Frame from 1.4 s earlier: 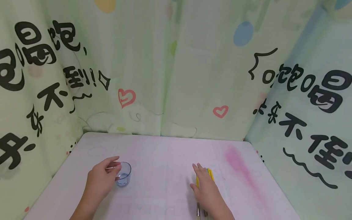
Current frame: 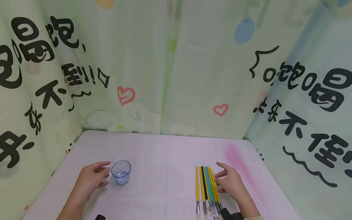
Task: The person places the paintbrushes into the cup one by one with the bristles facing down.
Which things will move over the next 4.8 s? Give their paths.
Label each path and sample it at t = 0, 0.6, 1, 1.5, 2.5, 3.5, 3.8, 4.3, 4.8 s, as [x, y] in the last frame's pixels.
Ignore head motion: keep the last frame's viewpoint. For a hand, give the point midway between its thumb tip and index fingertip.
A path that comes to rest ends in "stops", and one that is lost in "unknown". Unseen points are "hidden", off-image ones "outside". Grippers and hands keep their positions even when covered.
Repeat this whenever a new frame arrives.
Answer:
yellow flat paintbrush: [217, 192] [217, 192] [217, 192] [217, 192] [218, 192] [199, 174] [191, 168] [177, 163] [163, 161]
right hand: [219, 169] [220, 175] [219, 177] [217, 177] [218, 177] [203, 156] [195, 151] [182, 146] [169, 145]

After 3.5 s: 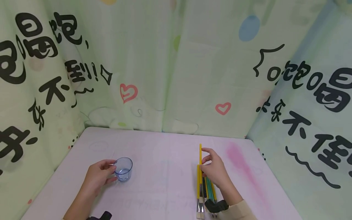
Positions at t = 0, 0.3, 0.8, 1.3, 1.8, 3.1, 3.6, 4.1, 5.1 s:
yellow flat paintbrush: [201, 173] [192, 166] [178, 161] [165, 159] [152, 156] [130, 141] [122, 149] [120, 153] [116, 154]
right hand: [204, 155] [197, 150] [184, 144] [170, 143] [158, 140] [137, 127] [128, 136] [126, 141] [128, 143]

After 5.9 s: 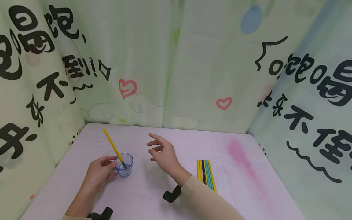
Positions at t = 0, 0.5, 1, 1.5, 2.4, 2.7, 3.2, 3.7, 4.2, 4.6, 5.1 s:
right hand: [154, 141] [170, 141] [184, 146] [193, 154] [212, 161] [216, 163] [218, 167] [216, 170] [216, 171] [217, 170] [211, 165]

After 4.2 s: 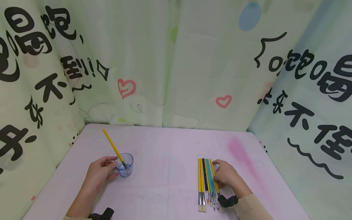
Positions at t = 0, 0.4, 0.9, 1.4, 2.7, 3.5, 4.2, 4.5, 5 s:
yellow flat paintbrush: [217, 185] [217, 184] [211, 179] [199, 170] [161, 145] [136, 140] [130, 136] [128, 142] [118, 149]
right hand: [217, 170] [217, 168] [212, 164] [201, 153] [167, 130] [143, 127] [136, 125] [133, 130] [132, 134]

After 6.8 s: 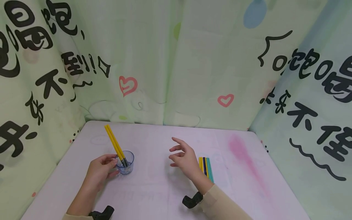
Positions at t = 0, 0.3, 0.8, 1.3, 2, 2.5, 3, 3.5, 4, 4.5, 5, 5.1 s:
thin teal paintbrush: [213, 182] [213, 182] [213, 182] [213, 182] [213, 182] [213, 182] [213, 182] [215, 183] [214, 183] [209, 178] [192, 167] [188, 165]
right hand: [175, 145] [183, 148] [196, 152] [208, 158] [218, 164] [215, 167] [214, 168] [216, 168] [215, 168] [210, 163] [196, 152] [192, 150]

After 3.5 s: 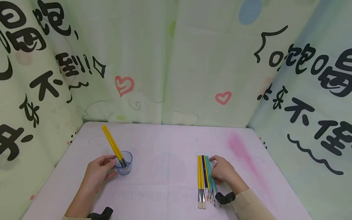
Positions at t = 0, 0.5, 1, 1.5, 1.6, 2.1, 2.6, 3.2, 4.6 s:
thin teal paintbrush: [214, 181] [213, 181] [207, 176] [191, 166] [187, 164] [168, 158] [151, 148] [138, 137] [118, 146]
right hand: [215, 166] [214, 166] [208, 161] [194, 150] [190, 149] [173, 143] [158, 134] [146, 123] [136, 134]

